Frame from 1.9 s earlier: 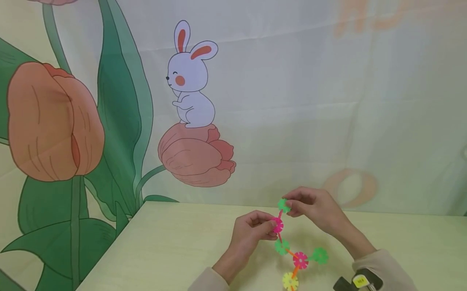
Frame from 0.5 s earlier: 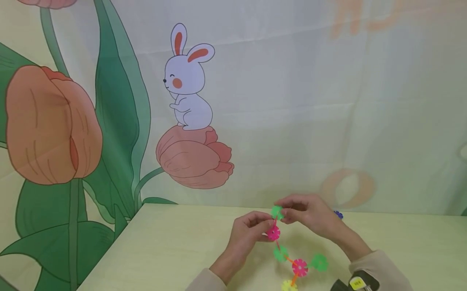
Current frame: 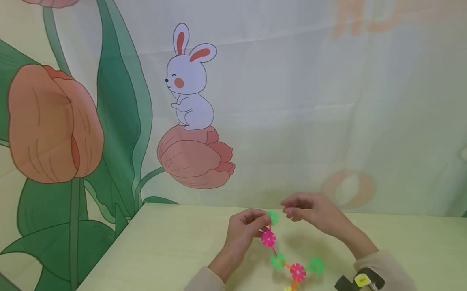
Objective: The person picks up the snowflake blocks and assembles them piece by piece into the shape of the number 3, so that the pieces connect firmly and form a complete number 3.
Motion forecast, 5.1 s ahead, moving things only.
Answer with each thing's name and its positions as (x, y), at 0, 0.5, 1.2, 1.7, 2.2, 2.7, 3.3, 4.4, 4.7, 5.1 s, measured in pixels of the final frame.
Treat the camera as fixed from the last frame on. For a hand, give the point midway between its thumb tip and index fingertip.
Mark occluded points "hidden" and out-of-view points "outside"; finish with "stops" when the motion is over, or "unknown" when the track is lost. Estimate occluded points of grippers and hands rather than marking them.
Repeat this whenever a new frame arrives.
white snowflake block: hidden (330, 232) (329, 232) (321, 218) (297, 207) (285, 210) (283, 211) (281, 213) stops
right hand: (281, 204) (312, 209) (322, 225) (315, 210) (293, 202) (284, 205) (282, 207) (279, 208) stops

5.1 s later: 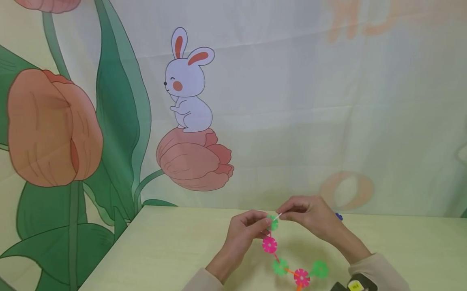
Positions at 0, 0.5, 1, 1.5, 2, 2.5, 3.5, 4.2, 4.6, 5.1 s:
multicolored snowflake block chain: (280, 267) (281, 267) (281, 268) (282, 268) (282, 268) (281, 267) (280, 266) (278, 267) (286, 270) (288, 276)
white snowflake block: (278, 217) (277, 217) (278, 217) (278, 218) (278, 218) (277, 217) (277, 215) (276, 216) (278, 219) (271, 226)
orange snowflake block: (316, 216) (316, 216) (316, 216) (316, 216) (319, 221) (305, 200) (285, 208) (282, 209) (284, 211) (276, 216)
right hand: (275, 211) (288, 198) (307, 200) (308, 211) (310, 214) (298, 197) (282, 201) (278, 203) (279, 202) (273, 207)

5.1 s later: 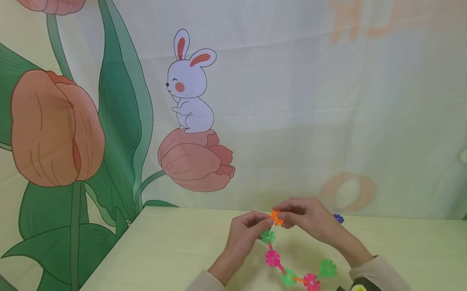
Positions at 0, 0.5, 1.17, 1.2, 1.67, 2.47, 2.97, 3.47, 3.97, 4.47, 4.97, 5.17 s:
blue snowflake block: (339, 218) (339, 218) (339, 218) (339, 218) (338, 217) (340, 224) (342, 229) (327, 208) (306, 199) (288, 212) (286, 214) (285, 217)
right hand: (274, 208) (312, 189) (323, 206) (323, 207) (325, 210) (328, 215) (329, 215) (320, 204) (302, 197) (286, 210) (282, 212) (281, 214)

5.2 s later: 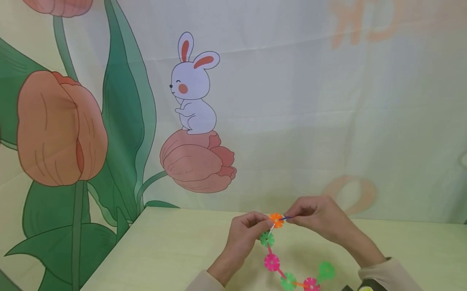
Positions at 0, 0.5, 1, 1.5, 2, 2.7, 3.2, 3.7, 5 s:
multicolored snowflake block chain: (289, 281) (288, 277) (292, 255) (293, 252) (289, 259) (289, 262) (291, 253) (298, 252) (318, 238)
white snowflake block: (271, 230) (271, 226) (281, 207) (283, 204) (278, 211) (281, 213) (291, 205) (297, 205) (307, 201)
orange snowflake block: (277, 221) (276, 217) (288, 200) (288, 198) (283, 203) (284, 204) (295, 197) (300, 197) (299, 191)
blue snowflake block: (287, 218) (284, 214) (298, 198) (296, 198) (288, 202) (286, 206) (296, 199) (300, 198) (292, 192)
left hand: (269, 215) (269, 213) (269, 212) (272, 214) (274, 217) (276, 218) (281, 223) (306, 263) (295, 244)
right hand: (282, 215) (281, 212) (293, 197) (290, 197) (285, 200) (278, 202) (286, 197) (290, 197) (291, 190)

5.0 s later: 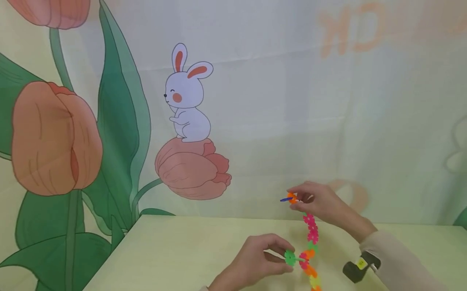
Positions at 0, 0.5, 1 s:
multicolored snowflake block chain: (312, 245) (317, 253) hidden
orange snowflake block: (293, 197) (286, 213) hidden
blue snowflake block: (286, 199) (280, 216) hidden
right hand: (285, 196) (281, 210) unknown

